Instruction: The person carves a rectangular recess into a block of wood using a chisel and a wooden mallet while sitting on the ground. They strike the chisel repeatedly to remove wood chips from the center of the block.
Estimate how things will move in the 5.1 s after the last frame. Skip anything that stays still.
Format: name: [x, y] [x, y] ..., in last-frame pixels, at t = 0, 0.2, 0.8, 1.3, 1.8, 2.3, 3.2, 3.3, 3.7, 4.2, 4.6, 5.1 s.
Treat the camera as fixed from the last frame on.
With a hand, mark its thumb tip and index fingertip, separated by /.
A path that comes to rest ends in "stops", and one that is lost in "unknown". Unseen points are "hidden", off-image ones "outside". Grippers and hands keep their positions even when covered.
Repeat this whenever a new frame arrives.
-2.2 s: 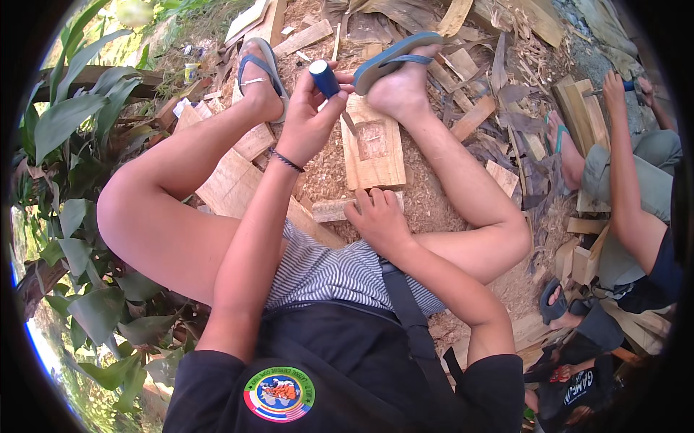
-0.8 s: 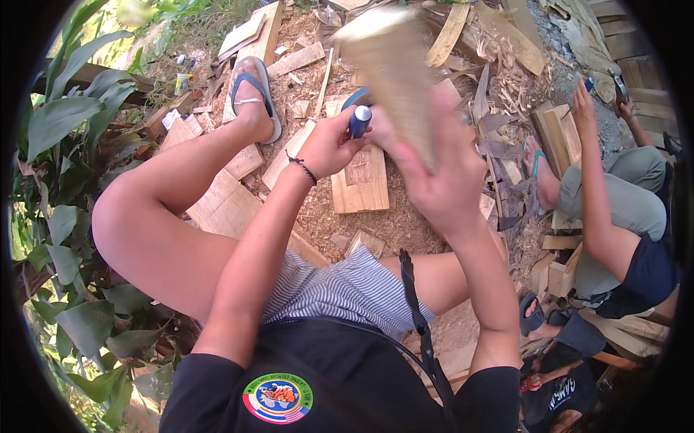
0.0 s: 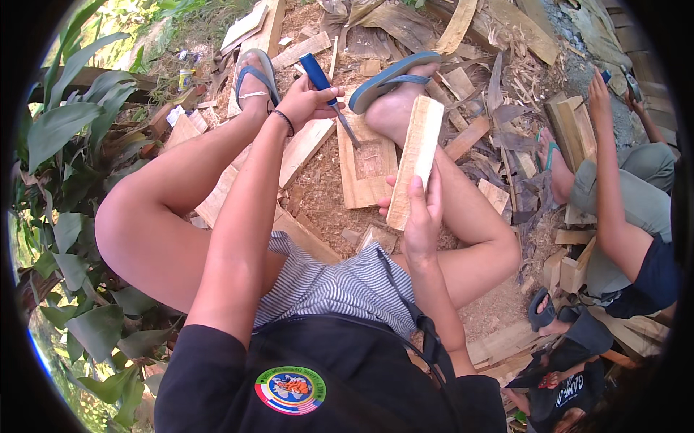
blue-handled chisel: [330, 100] [324, 104] [358, 104] [368, 116] [360, 110] [350, 95] [340, 100] [346, 101] [372, 115] [364, 121] [357, 108] [346, 101]
wooden stick mallet: [415, 162] [434, 168] [432, 167] [418, 94] [392, 92] [393, 156] [395, 157] [395, 155] [512, 111] [383, 106] [432, 90] [403, 152]
left hand: [336, 87]/[328, 83] [325, 89]/[320, 87] [375, 111]/[369, 93] [379, 125]/[379, 104] [377, 120]/[375, 106] [366, 95]/[359, 79] [349, 61]/[339, 72] [367, 86]/[351, 86] [372, 130]/[379, 113] [370, 133]/[380, 104] [374, 118]/[364, 107] [360, 37]/[349, 50]
right hand: [419, 175]/[421, 156] [437, 178]/[438, 163] [423, 184]/[442, 158] [422, 134]/[460, 78] [399, 125]/[419, 92] [389, 172]/[406, 155] [390, 172]/[407, 156] [389, 173]/[406, 157] [498, 154]/[528, 101] [416, 136]/[436, 87] [432, 116]/[452, 85] [390, 174]/[412, 158]

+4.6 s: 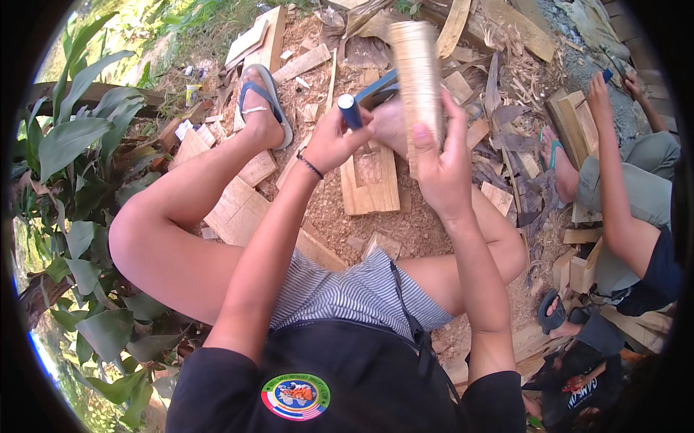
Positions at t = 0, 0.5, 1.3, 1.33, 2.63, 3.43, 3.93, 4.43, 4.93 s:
blue-handled chisel: [354, 119] [345, 112] [355, 122] [357, 120] [378, 124] [365, 105] [362, 97] [326, 122] [338, 118]
wooden stick mallet: [420, 97] [400, 160] [409, 157] [408, 156] [420, 79] [407, 168] [402, 165] [399, 166] [395, 161]
left hand: [371, 128]/[361, 117] [354, 48]/[345, 62] [365, 119]/[358, 95] [371, 123]/[366, 98] [386, 131]/[382, 112] [377, 106]/[371, 90] [377, 69]/[366, 65] [335, 56]/[325, 68] [360, 126]/[351, 117]
right hand: [422, 123]/[442, 91] [390, 182]/[412, 165] [404, 172]/[414, 158] [403, 172]/[414, 158] [399, 167]/[433, 107] [396, 186]/[416, 171] [392, 183]/[406, 172] [386, 183]/[403, 170] [387, 180]/[402, 167]

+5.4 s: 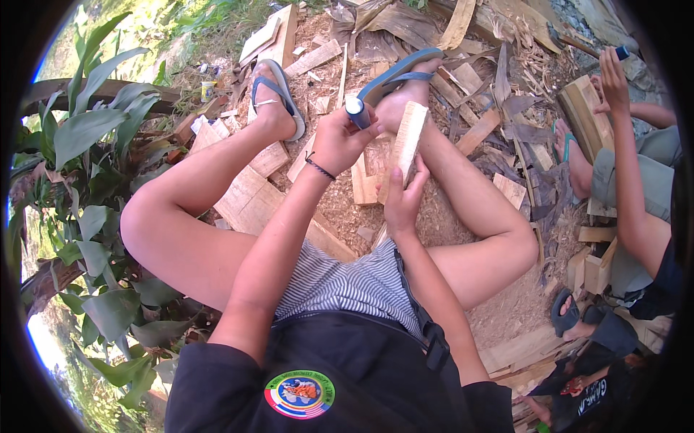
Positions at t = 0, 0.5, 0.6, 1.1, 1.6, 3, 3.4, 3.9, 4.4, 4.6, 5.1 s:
blue-handled chisel: [361, 119] [376, 105] [373, 106] [365, 102] [322, 106] [372, 113] [348, 96] [353, 105] [361, 111] [363, 109] [373, 113]
wooden stick mallet: [404, 152] [444, 62] [399, 93] [381, 76] [426, 154] [458, 67] [457, 94] [432, 126] [438, 122] [431, 123] [395, 86]
left hand: [383, 129]/[374, 119] [391, 115]/[380, 107] [388, 112]/[378, 105] [387, 108]/[381, 96] [328, 94]/[323, 97] [383, 124]/[376, 108] [362, 92]/[351, 92] [366, 106]/[356, 102] [378, 119]/[368, 111] [380, 120]/[369, 113] [384, 124]/[377, 112]
right hand: [395, 168]/[415, 154] [433, 130]/[462, 74] [415, 130]/[432, 80] [391, 104]/[412, 73] [421, 172]/[433, 156] [425, 106]/[461, 62] [454, 104]/[459, 89] [436, 142]/[445, 122] [437, 145]/[454, 119] [431, 146]/[450, 120] [421, 134]/[466, 83]

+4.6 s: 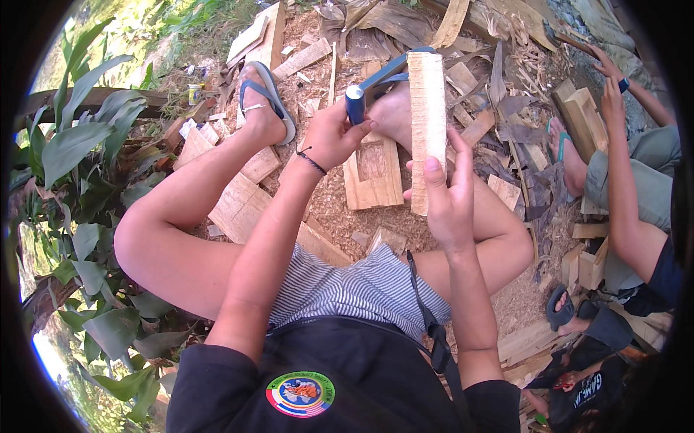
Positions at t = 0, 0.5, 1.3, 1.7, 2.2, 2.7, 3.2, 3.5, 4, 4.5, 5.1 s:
blue-handled chisel: [356, 114] [366, 117] [353, 101] [329, 104] [357, 110] [370, 120] [367, 102] [324, 106] [350, 105] [357, 112] [378, 115]
wooden stick mallet: [427, 131] [392, 98] [467, 108] [436, 133] [443, 131] [516, 79] [393, 104] [455, 136] [456, 147] [463, 145] [526, 76]
left hand: [373, 125]/[361, 117] [377, 129]/[369, 117] [370, 105]/[358, 100] [343, 97]/[334, 99] [375, 120]/[362, 112] [384, 133]/[377, 119] [392, 109]/[387, 86] [335, 90]/[328, 97] [367, 107]/[357, 100] [376, 121]/[366, 115] [389, 135]/[379, 120]
right hand: [427, 156]/[446, 126] [419, 150]/[467, 94] [469, 128]/[469, 112] [440, 151]/[443, 133] [447, 149]/[452, 131] [442, 144]/[496, 94] [413, 142]/[421, 105] [467, 158]/[457, 133] [462, 170]/[460, 146] [468, 169]/[472, 142] [399, 158]/[417, 113]

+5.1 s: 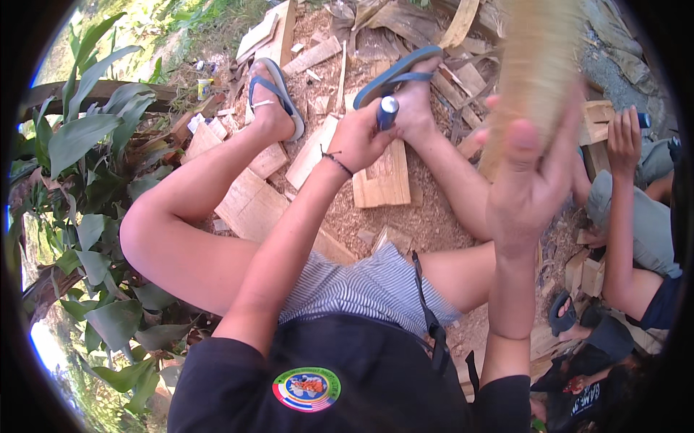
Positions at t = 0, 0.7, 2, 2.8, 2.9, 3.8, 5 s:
blue-handled chisel: [385, 118] [329, 113] [369, 123] [330, 114] [342, 108] [380, 121] [375, 100]
wooden stick mallet: [531, 81] [455, 159] [390, 98] [438, 156] [452, 149] [496, 103] [458, 121]
left hand: [395, 138]/[386, 122] [335, 97]/[331, 99] [390, 129]/[381, 122] [329, 98]/[326, 101] [348, 100]/[342, 99] [392, 132]/[385, 123] [391, 105]/[379, 102]
right hand: [405, 160]/[424, 116] [462, 181]/[456, 156] [406, 138]/[435, 88] [442, 182]/[448, 158] [457, 176]/[463, 154] [481, 160]/[528, 91] [464, 143]/[472, 125]

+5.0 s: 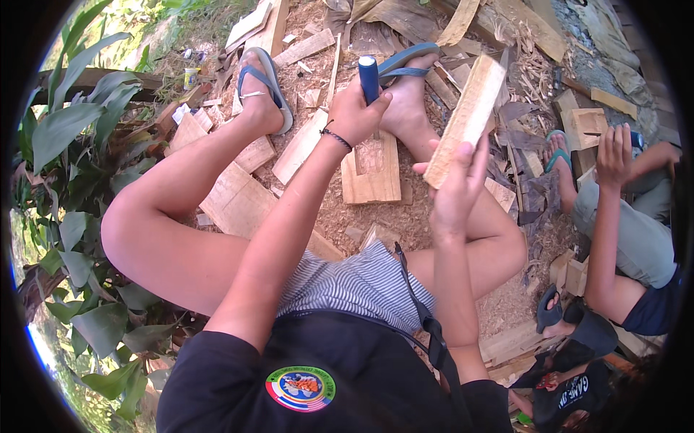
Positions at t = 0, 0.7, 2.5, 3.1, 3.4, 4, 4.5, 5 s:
blue-handled chisel: [371, 92] [354, 75] [318, 147] [316, 148] [317, 153] [187, 80] [205, 95] [303, 135]
wooden stick mallet: [465, 121] [416, 144] [388, 255] [338, 204] stops
wood block with rectangular recess: [370, 149] [370, 149] [370, 149] [368, 142] [358, 136] [359, 111] stops
left hand: [387, 99]/[375, 94] [361, 38]/[359, 53] [332, 116]/[326, 127] [334, 122]/[328, 129] [326, 124]/[326, 134] [177, 40]/[181, 45] [210, 60]/[210, 68] [297, 77]/[311, 77]
right hand: [464, 142]/[470, 124] [396, 173]/[426, 162] [409, 267]/[421, 237] [384, 182]/[404, 184] [359, 182]/[389, 165] [388, 151]/[362, 132] [393, 138]/[380, 110] [422, 169]/[417, 126]

